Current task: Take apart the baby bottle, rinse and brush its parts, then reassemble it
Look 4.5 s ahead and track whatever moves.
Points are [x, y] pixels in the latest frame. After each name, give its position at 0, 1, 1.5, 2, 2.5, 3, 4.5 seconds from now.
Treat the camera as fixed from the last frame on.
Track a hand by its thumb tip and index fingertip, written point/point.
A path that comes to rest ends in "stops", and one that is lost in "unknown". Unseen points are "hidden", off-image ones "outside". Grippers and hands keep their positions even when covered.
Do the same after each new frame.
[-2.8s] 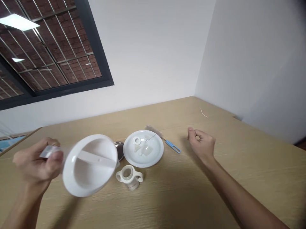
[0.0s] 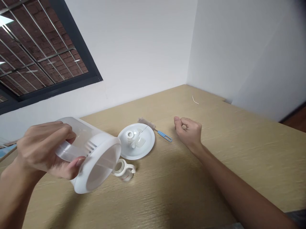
translucent plastic pitcher with white lid: [88, 153] hidden hidden [82, 146] [123, 129] [107, 134] [120, 128]
right hand: [176, 118]/[183, 132] [176, 119]/[180, 132] [174, 120]/[183, 132] [174, 120]/[182, 132] [177, 118]/[184, 131] [178, 118]/[186, 131] [172, 123]/[171, 121]

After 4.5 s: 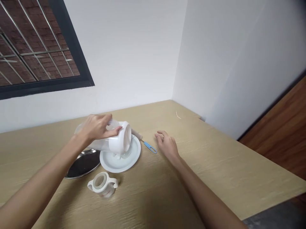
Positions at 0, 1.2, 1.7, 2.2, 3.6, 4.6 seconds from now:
translucent plastic pitcher with white lid: [106, 138] [90, 140] [108, 133] [105, 139] [90, 139] [103, 140]
left hand: [119, 127]/[106, 126] [106, 126]/[90, 125] [118, 119]/[105, 120] [118, 122]/[106, 123] [105, 124]/[94, 125] [115, 123]/[101, 124]
right hand: [157, 135]/[157, 133] [156, 131]/[164, 143] [156, 133]/[161, 144] stops

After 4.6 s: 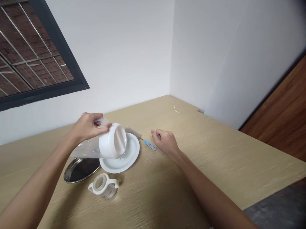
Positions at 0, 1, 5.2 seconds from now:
translucent plastic pitcher with white lid: [99, 142] [101, 140] [37, 170]
left hand: [110, 124]/[96, 127] [112, 124]/[97, 126] [65, 162]/[67, 173]
right hand: [153, 131]/[158, 141] [153, 131]/[158, 141] [146, 140]/[146, 139]

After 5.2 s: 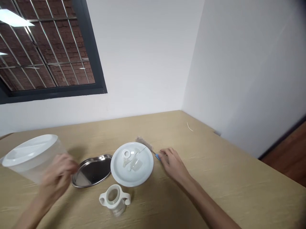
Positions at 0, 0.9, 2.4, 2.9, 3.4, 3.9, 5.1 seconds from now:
bottle brush with blue handle: [153, 151] [160, 146] [144, 154] [148, 152] [145, 155] [144, 158] [143, 160]
clear plastic bottle cap: [137, 165] [135, 157] [110, 162] [108, 163] [105, 163] [105, 162] [102, 158]
left hand: [85, 163]/[83, 175] [143, 161]/[137, 155] [105, 169]/[104, 157] [105, 169]/[103, 157] [106, 169]/[101, 160] [105, 169]/[102, 160] [98, 163]/[103, 159]
right hand: [161, 154]/[160, 153] [165, 151]/[164, 154] [154, 165]/[148, 156] [157, 162]/[152, 154] [154, 166]/[149, 157] [152, 166]/[147, 158] [152, 168]/[146, 160]

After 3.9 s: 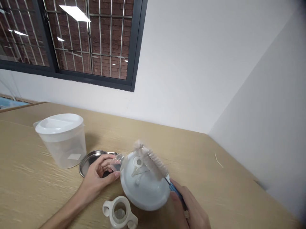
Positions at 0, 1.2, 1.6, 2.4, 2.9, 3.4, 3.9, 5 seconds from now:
bottle brush with blue handle: [165, 179] [164, 181] [162, 178] [159, 183] [157, 187] [158, 186] [159, 182] [156, 186]
left hand: [118, 171]/[115, 159] [113, 162]/[118, 159] [115, 170]/[119, 162] [119, 174]/[117, 158] [117, 172]/[118, 157] [118, 172]/[119, 155] [118, 173]/[119, 157] [118, 177]/[120, 158]
right hand: [174, 195]/[169, 181] [173, 198]/[168, 183] [173, 196]/[168, 182] [173, 197]/[166, 183] [170, 201]/[162, 185] [171, 201]/[164, 185] [171, 198]/[165, 182] [169, 202]/[162, 186]

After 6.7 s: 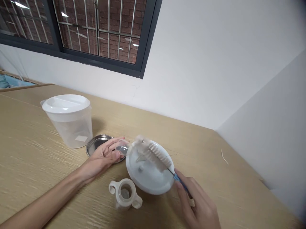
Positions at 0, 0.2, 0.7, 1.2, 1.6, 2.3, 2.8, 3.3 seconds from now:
bottle brush with blue handle: [168, 169] [169, 174] [167, 174] [166, 174] [173, 168] [165, 170] [169, 167] [173, 166]
clear plastic bottle cap: [124, 149] [126, 150] [129, 151] [128, 153] [127, 154] [124, 144] [123, 151] [126, 151]
left hand: [121, 152]/[124, 139] [124, 157]/[126, 141] [126, 158]/[125, 141] [127, 161]/[128, 144] [127, 160]/[128, 145] [124, 153]/[125, 147] [127, 159]/[122, 151] [127, 158]/[124, 142]

